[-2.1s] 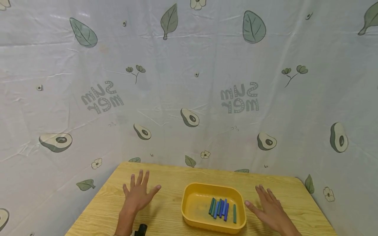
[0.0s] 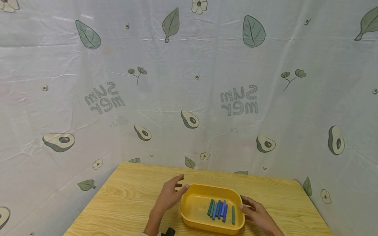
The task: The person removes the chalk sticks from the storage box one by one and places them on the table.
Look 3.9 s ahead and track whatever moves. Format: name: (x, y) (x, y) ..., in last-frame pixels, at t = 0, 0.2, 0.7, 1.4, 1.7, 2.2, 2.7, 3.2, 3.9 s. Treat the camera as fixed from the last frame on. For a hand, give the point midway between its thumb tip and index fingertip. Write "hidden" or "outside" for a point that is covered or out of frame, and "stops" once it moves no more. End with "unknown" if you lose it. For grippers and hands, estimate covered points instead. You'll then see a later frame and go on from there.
left hand: (190, 180) (196, 181) (204, 186) (210, 189) (212, 190) (213, 194) (215, 201) (215, 203) (215, 204)

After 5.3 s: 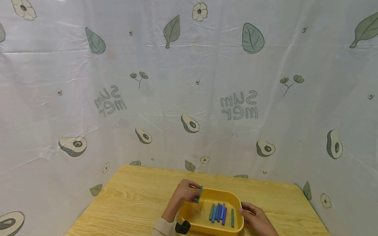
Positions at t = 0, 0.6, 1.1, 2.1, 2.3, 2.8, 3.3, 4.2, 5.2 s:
green chalk stick: (200, 194) (185, 190) (172, 193) (158, 200) stops
left hand: (205, 191) (189, 187) (176, 189) (162, 197) (162, 197) (162, 198) (165, 192) (186, 184) (207, 193)

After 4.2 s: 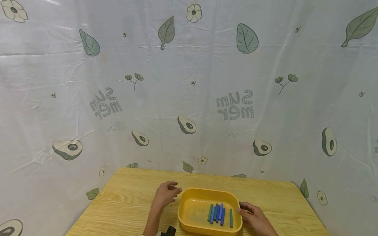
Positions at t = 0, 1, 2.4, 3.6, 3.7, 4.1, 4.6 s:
green chalk stick: (210, 213) (210, 213) (211, 213) (210, 205) (209, 203) (199, 198) (187, 197)
left hand: (184, 185) (205, 194) (215, 209) (215, 202) (214, 200) (204, 194) (192, 193)

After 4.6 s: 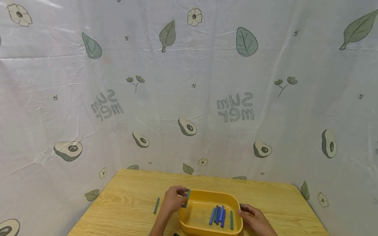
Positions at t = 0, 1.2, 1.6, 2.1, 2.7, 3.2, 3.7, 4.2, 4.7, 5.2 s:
green chalk stick: (187, 199) (160, 200) (155, 201) (154, 203) stops
left hand: (192, 195) (164, 196) (160, 197) (158, 199) (157, 201) (158, 200) (159, 194) (167, 191) (171, 191) (178, 192)

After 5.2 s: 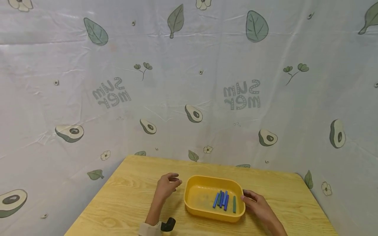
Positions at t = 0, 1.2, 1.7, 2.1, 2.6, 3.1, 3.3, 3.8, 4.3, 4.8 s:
left hand: (184, 178) (205, 181) (212, 184) (218, 186) (221, 192) (222, 198) (222, 200) (222, 201) (222, 202) (220, 199)

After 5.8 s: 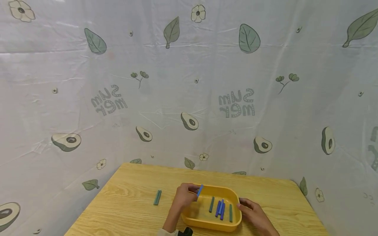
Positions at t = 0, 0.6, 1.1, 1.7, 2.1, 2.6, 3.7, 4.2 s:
light blue chalk stick: (199, 192) (190, 189) (177, 188) (163, 187) (155, 188) (154, 190) (154, 197) (154, 197)
left hand: (202, 194) (193, 190) (181, 189) (166, 188) (158, 189) stops

